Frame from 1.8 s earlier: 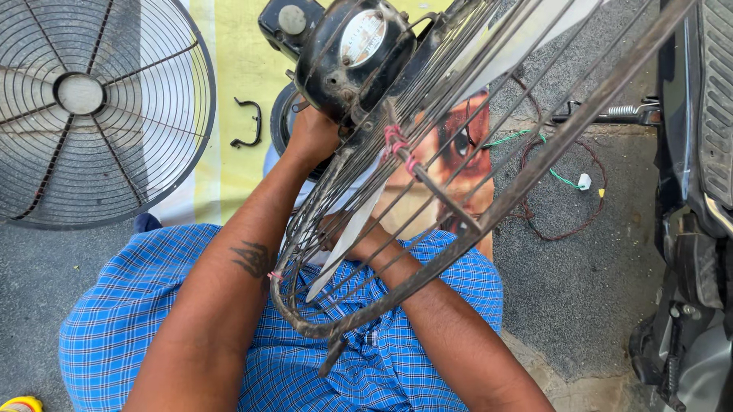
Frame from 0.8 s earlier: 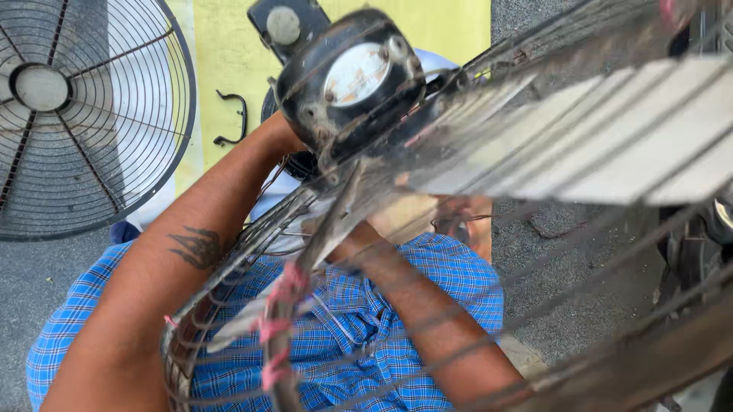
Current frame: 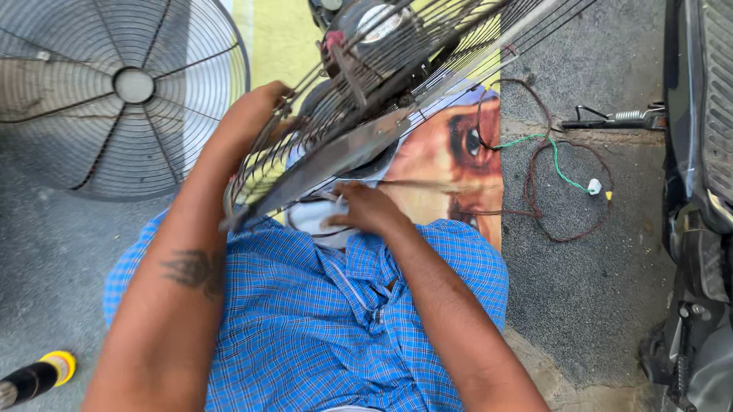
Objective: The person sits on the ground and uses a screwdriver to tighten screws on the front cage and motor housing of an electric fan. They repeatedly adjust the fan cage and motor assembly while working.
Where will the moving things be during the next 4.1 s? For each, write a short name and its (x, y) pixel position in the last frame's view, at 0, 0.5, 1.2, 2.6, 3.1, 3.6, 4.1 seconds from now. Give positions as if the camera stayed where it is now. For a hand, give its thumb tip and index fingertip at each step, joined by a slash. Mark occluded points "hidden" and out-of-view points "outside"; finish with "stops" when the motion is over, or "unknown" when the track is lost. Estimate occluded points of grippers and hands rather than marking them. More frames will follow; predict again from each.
black electric table fan with wire cage: (384, 92) (379, 93) (370, 92) (365, 81) (371, 63) (352, 106) (361, 97)
large screwdriver with dark purple handle: (340, 201) (401, 158) (387, 153) (416, 129) (489, 148) (405, 278) (411, 265)
left hand: (290, 125)/(283, 99) (282, 148)/(284, 145) (274, 132)/(282, 128) (260, 110)/(269, 108) (119, 51)/(170, 55) (256, 228)/(255, 182) (339, 317)/(344, 298)
right hand: (326, 224)/(334, 189) (384, 162)/(386, 172) (375, 163)/(374, 164) (408, 127)/(410, 127) (491, 135)/(494, 124) (402, 301)/(415, 284) (396, 278)/(394, 277)

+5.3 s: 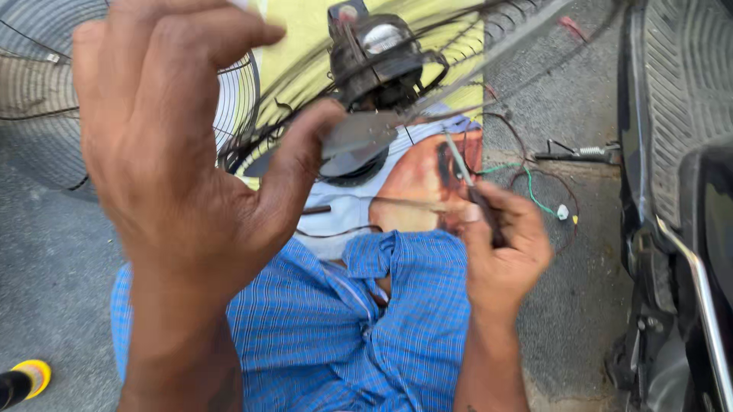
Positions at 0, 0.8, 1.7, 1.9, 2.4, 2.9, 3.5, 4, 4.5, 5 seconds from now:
black electric table fan with wire cage: (384, 97) (367, 81) (385, 100) (333, 84) (356, 84) (367, 81) (379, 84) (386, 101) (380, 98) (364, 88)
large screwdriver with dark purple handle: (475, 195) (480, 140) (459, 148) (458, 157) (483, 162) (494, 180) (456, 197) (472, 187) (470, 185) (467, 183)
left hand: (310, 126)/(247, 89) (332, 211)/(301, 140) (363, 263)/(337, 196) (305, 236)/(257, 133) (304, 156)/(282, 84) (284, 153)/(259, 102) (324, 187)/(295, 138) (353, 248)/(359, 198) (317, 266)/(326, 185) (292, 243)/(291, 153)
right hand: (472, 208)/(490, 195) (486, 141)/(522, 146) (460, 141)/(490, 148) (463, 157)/(478, 160) (492, 163)/(516, 170) (510, 181)/(525, 185) (469, 202)/(483, 207) (494, 193)/(509, 196) (489, 185)/(508, 190) (483, 180)/(498, 192)

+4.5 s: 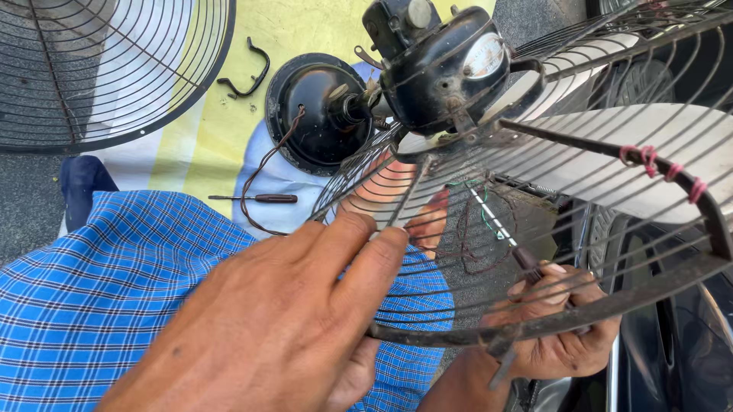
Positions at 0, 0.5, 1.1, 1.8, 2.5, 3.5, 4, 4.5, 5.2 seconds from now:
black electric table fan with wire cage: (470, 132) (475, 119) (465, 120) (456, 115) (450, 127) (465, 119) (461, 126) (455, 126) (464, 124)
large screwdriver with dark purple handle: (527, 261) (533, 264) (519, 247) hidden hidden hidden (560, 247) (562, 237) (553, 239)
left hand: (348, 355)/(377, 240) (325, 329)/(355, 198) (315, 323)/(355, 193) (311, 306)/(345, 186) (441, 376)/(410, 274) (331, 340)/(357, 195) (345, 289)/(332, 217) (343, 265)/(338, 193) (336, 248)/(340, 193)
right hand: (562, 278)/(569, 281) (569, 279)/(562, 282) (546, 262)/(544, 273) (397, 228)/(398, 203) (402, 248)/(408, 220) (492, 242)/(529, 224) (571, 254)/(616, 263) (562, 245)/(604, 250) (546, 241)/(592, 248)

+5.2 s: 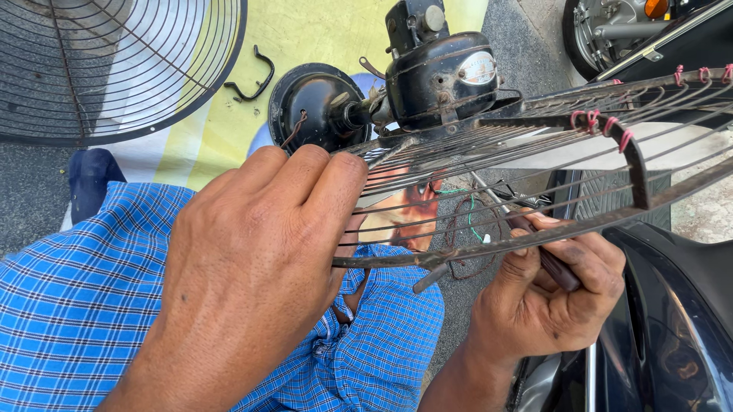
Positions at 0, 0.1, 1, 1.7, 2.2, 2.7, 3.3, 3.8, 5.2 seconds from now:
black electric table fan with wire cage: (452, 126) (453, 126) (486, 132) (498, 143) (509, 133) (512, 121) (482, 106) (485, 93) (411, 65)
large screwdriver with dark purple handle: (529, 232) (530, 233) (548, 265) (520, 302) (497, 292) hidden hidden hidden (519, 201)
left hand: (335, 237)/(341, 185) (333, 232)/(342, 185) (344, 165)/(338, 148) (356, 284)/(343, 207) (442, 342)/(428, 288) (409, 295)/(443, 243) (425, 224)/(408, 174) (416, 210)/(419, 186) (383, 121)/(381, 96)
right hand: (523, 234)/(563, 241) (525, 234)/(564, 241) (544, 267)/(585, 279) (499, 282)/(518, 281) (477, 280)/(492, 272) (424, 281)/(428, 259) (297, 303)/(305, 266) (399, 271)/(390, 258) (541, 205)/(522, 210)

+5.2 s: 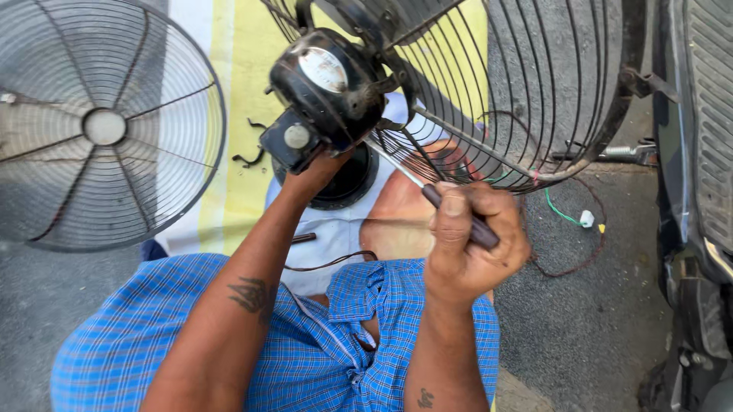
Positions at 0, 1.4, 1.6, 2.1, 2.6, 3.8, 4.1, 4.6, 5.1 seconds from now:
black electric table fan with wire cage: (366, 80) (362, 100) (362, 100) (355, 96) (355, 97) (361, 98) (357, 95) (351, 99) (346, 99)
large screwdriver with dark purple handle: (438, 197) (459, 192) (458, 198) (460, 202) (462, 193) (476, 176) (475, 178) (462, 164) (456, 166)
left hand: (360, 142)/(354, 119) (213, 112)/(204, 106) (366, 182)/(311, 100) (371, 174)/(349, 116) (368, 176)/(352, 114) (365, 175)/(373, 121) (366, 174)/(372, 121) (364, 175)/(365, 127) (366, 170)/(366, 124)
right hand: (456, 196)/(456, 204) (475, 202)/(482, 198) (482, 201)/(483, 201) (487, 203)/(487, 215) (481, 186)/(487, 197) (502, 166)/(501, 177) (499, 160)/(502, 174) (471, 150)/(475, 161) (462, 158)/(470, 163)

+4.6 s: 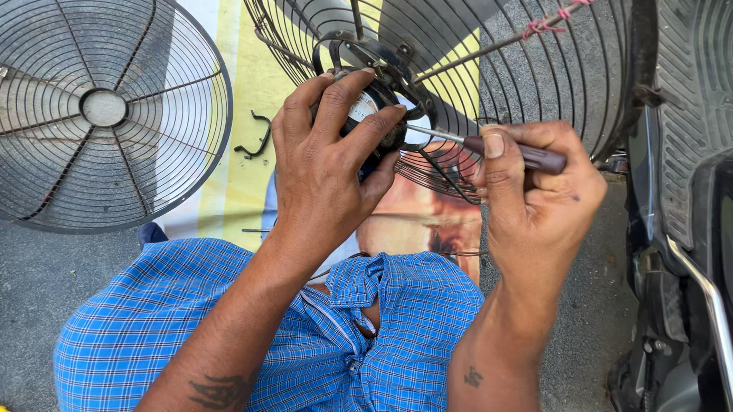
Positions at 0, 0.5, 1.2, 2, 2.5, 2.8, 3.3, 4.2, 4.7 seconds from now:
black electric table fan with wire cage: (384, 89) (380, 89) (353, 74) (392, 73) stops
large screwdriver with dark purple handle: (487, 147) (481, 148) (486, 125) (510, 141) (509, 144) (507, 146) (494, 143) (439, 138) (451, 138)
left hand: (393, 160)/(398, 113) (396, 154)/(399, 110) (411, 134)/(411, 82) (411, 142)/(415, 96) (414, 135)/(415, 109) (419, 137)/(418, 114) (417, 131)/(415, 119) (412, 142)/(410, 104) (405, 144)/(413, 108)
right hand: (496, 132)/(499, 144) (488, 140)/(493, 146) (490, 121)/(499, 125) (535, 129)/(553, 143) (531, 130)/(557, 143) (527, 126)/(551, 145) (633, 153)/(563, 159) (645, 181)/(539, 192) (672, 157)/(554, 171)

